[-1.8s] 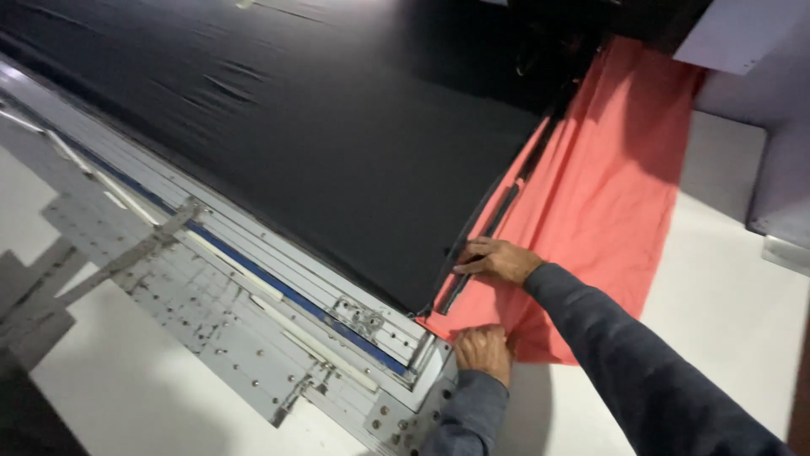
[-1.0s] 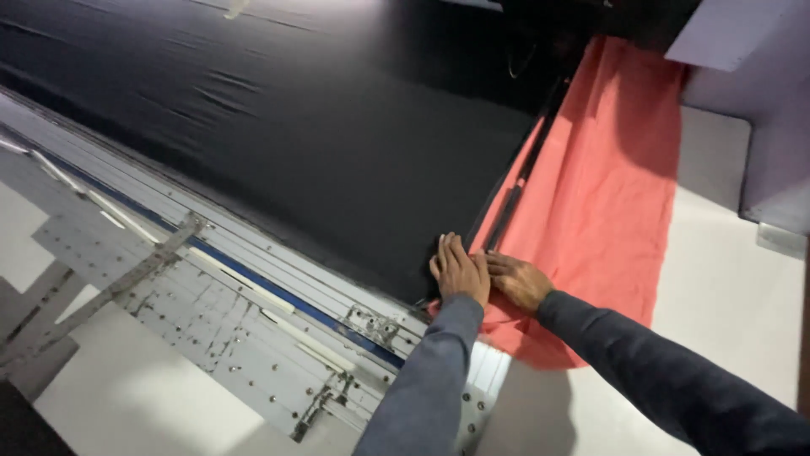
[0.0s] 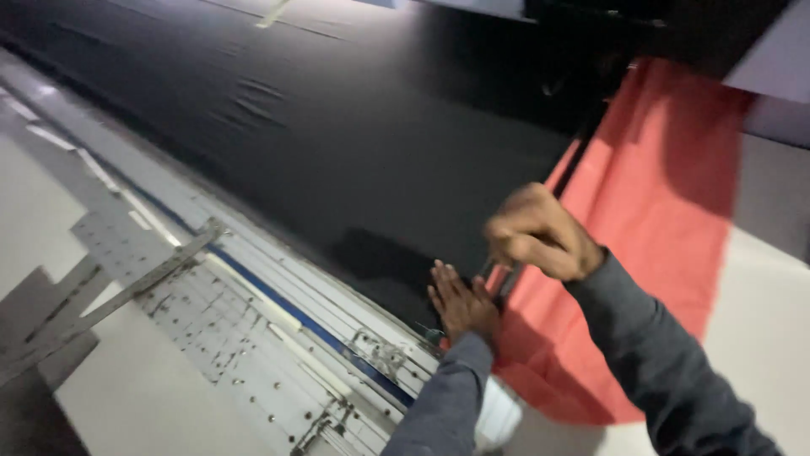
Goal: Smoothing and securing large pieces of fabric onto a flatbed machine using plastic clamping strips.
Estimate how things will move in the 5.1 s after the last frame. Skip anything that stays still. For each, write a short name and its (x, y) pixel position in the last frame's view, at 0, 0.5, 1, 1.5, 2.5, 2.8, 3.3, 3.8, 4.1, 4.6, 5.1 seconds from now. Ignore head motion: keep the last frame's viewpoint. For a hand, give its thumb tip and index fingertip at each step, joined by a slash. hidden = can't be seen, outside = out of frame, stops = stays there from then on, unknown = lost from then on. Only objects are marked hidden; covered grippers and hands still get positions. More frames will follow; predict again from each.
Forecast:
black fabric sheet: (329, 146) (329, 146) (329, 146) (302, 134) (277, 124) (274, 126) (280, 126) (272, 129) (263, 129) (228, 112) (228, 112)
black clamping strip: (511, 279) (524, 257) (501, 283) (499, 294) stops
white plastic clamping strip: (314, 365) (314, 365) (314, 365) (314, 365) (445, 276) (401, 284) (386, 311) (392, 318) stops
left hand: (477, 279)/(447, 268) (483, 285)/(448, 268) (474, 284)/(441, 271) (412, 334)/(422, 311) (361, 330)/(357, 312) (356, 327)/(358, 326) (344, 324)/(341, 324) (351, 338)/(355, 322) (340, 333)/(349, 320) (374, 281)/(375, 248) (390, 273)/(388, 239)
right hand: (487, 243)/(504, 269) (448, 250)/(460, 273) (497, 320)/(500, 299) (364, 368)/(378, 350) (422, 282)/(413, 260) (364, 276)/(359, 272) (356, 311)/(344, 295) (354, 319)/(357, 300) (336, 325)/(347, 315) (347, 327)/(356, 327) (383, 286)/(389, 281)

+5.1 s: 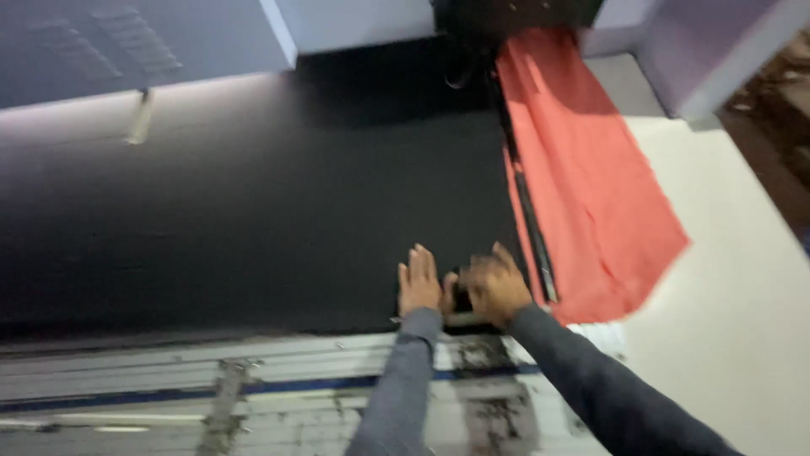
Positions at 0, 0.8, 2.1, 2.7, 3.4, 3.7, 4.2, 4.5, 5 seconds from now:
black fabric sheet: (259, 209) (259, 209) (153, 226) (117, 232) (140, 230) (180, 225) (194, 217) stops
white plastic clamping strip: (323, 402) (323, 402) (368, 389) (372, 390) (324, 313) (327, 327) (334, 327) (335, 328) (320, 334)
left hand: (453, 276)/(427, 252) (458, 273)/(428, 252) (297, 319)/(299, 323) (306, 373)/(291, 351) (288, 371)/(291, 366) (304, 380)/(292, 361) (296, 319)/(293, 322) (305, 301)/(286, 271) (301, 299)/(280, 270)
right hand: (466, 285)/(465, 280) (468, 281)/(488, 247) (316, 402)/(316, 392) (327, 403)/(327, 389) (293, 321)/(284, 317) (296, 329)/(290, 329) (318, 331)/(309, 328) (330, 337)/(315, 333) (297, 298)/(328, 264)

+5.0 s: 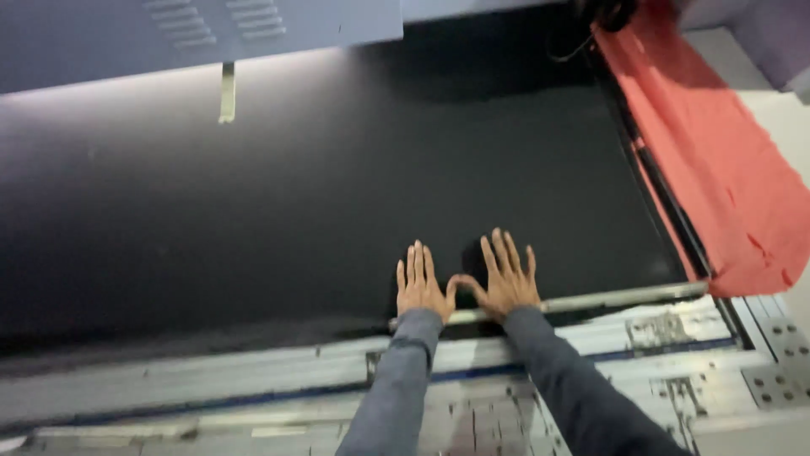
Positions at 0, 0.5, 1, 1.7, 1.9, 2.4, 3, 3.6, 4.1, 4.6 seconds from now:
black fabric sheet: (335, 190) (335, 190) (335, 190) (191, 223) (193, 218) (181, 226) (188, 222) (159, 229) (147, 224) (147, 224)
white plastic clamping strip: (291, 421) (291, 421) (291, 421) (271, 433) (241, 455) (268, 327) (214, 348) (225, 356) (224, 356) (233, 346)
left hand: (459, 280)/(427, 250) (449, 289)/(432, 265) (295, 364)/(296, 341) (269, 355)/(280, 336) (275, 337)/(283, 326) (282, 335)/(282, 333) (277, 370)/(278, 357) (276, 378)/(274, 359) (277, 310)/(267, 285) (274, 300)/(255, 272)
right hand: (460, 278)/(482, 242) (473, 266)/(488, 240) (329, 406)/(320, 399) (310, 396)/(305, 389) (310, 411)/(301, 405) (321, 314)/(307, 303) (260, 332)/(245, 332) (275, 360)/(261, 345) (254, 367)/(264, 361) (299, 294)/(304, 269)

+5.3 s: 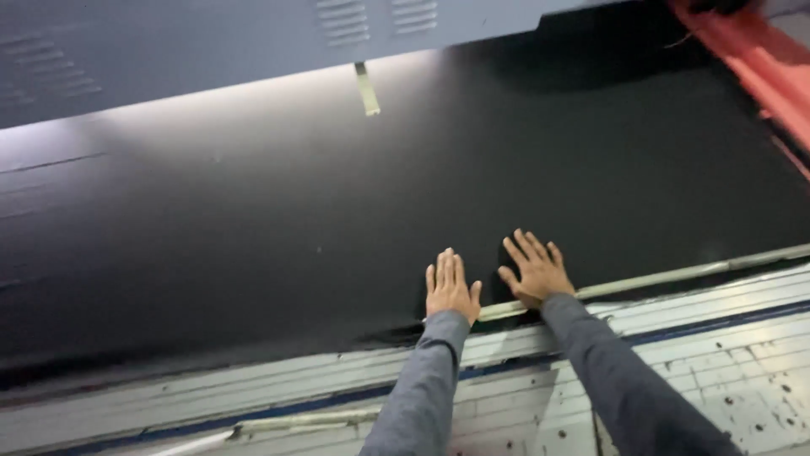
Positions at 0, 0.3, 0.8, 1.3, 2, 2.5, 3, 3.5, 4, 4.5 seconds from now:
black fabric sheet: (392, 190) (392, 190) (265, 223) (196, 233) (257, 224) (265, 221) (287, 212) stops
white plastic clamping strip: (310, 419) (310, 419) (317, 418) (381, 298) (323, 343) stops
left hand: (482, 282)/(457, 257) (407, 345)/(403, 315) (313, 333)/(314, 336) (310, 383)/(293, 359) (325, 380)/(310, 371) (307, 367)/(296, 369) (319, 309)/(294, 284) (318, 303)/(294, 280) stops
right hand: (499, 270)/(506, 240) (490, 288)/(485, 266) (313, 421)/(301, 415) (385, 298)/(366, 286) (340, 348)/(319, 344) (333, 359)/(327, 345) (328, 363)/(331, 356) (328, 345)/(320, 328) (329, 308)/(353, 269) (332, 308)/(357, 271)

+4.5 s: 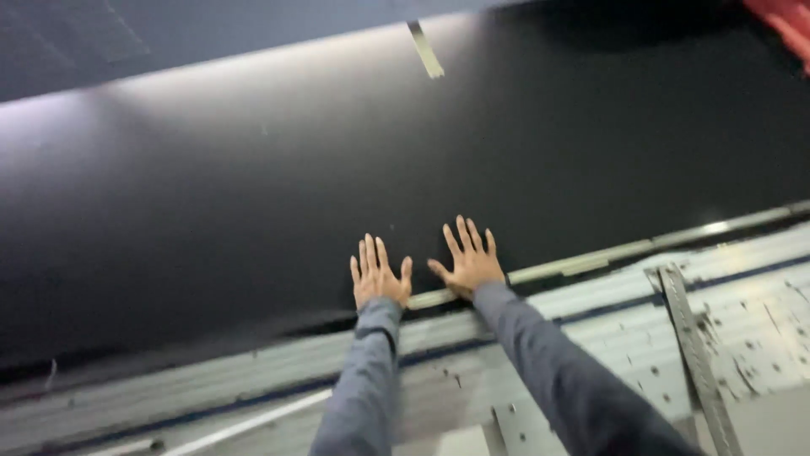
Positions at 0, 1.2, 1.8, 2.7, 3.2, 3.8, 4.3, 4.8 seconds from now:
black fabric sheet: (405, 171) (149, 227) (9, 253) outside outside stops
white plastic clamping strip: (249, 423) (268, 413) (306, 305) (270, 332) (272, 334) (259, 335) (257, 339) (275, 331)
left hand: (411, 259)/(380, 241) (255, 332)/(259, 323) (249, 363)/(235, 343) (264, 367)/(252, 357) (237, 349)/(234, 334) (246, 302)/(222, 274) stops
right hand: (428, 264)/(444, 228) (236, 447)/(217, 433) (290, 307)/(287, 302) (268, 342)/(255, 341) (264, 358)/(258, 344) (241, 339)/(239, 338) (262, 300)/(285, 259) (291, 290)/(314, 256)

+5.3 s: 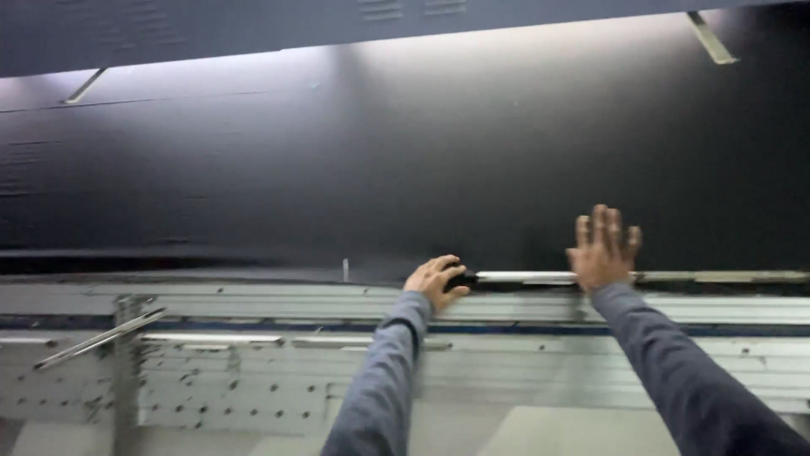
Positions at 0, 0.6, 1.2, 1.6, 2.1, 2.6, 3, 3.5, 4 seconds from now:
black fabric sheet: (405, 158) (357, 160) (311, 170) (369, 171) (389, 169) (396, 167) stops
white plastic clamping strip: (557, 276) (534, 277) stops
white plastic clamping strip: (364, 343) (380, 336) (393, 253) (376, 280) (386, 278) stops
left hand: (468, 291)/(463, 268) (367, 270)/(361, 273) (349, 309)/(346, 303) (370, 321)/(359, 306) (377, 322)/(359, 298) (378, 249)/(358, 227) (377, 248)/(355, 224) stops
right hand: (572, 251)/(583, 219) (368, 337)/(361, 329) (384, 254)/(376, 247) (378, 282)/(366, 280) (381, 293)/(375, 284) (390, 295)/(389, 294) (396, 267)/(394, 266) (393, 252)/(416, 225) (392, 257)/(416, 226)

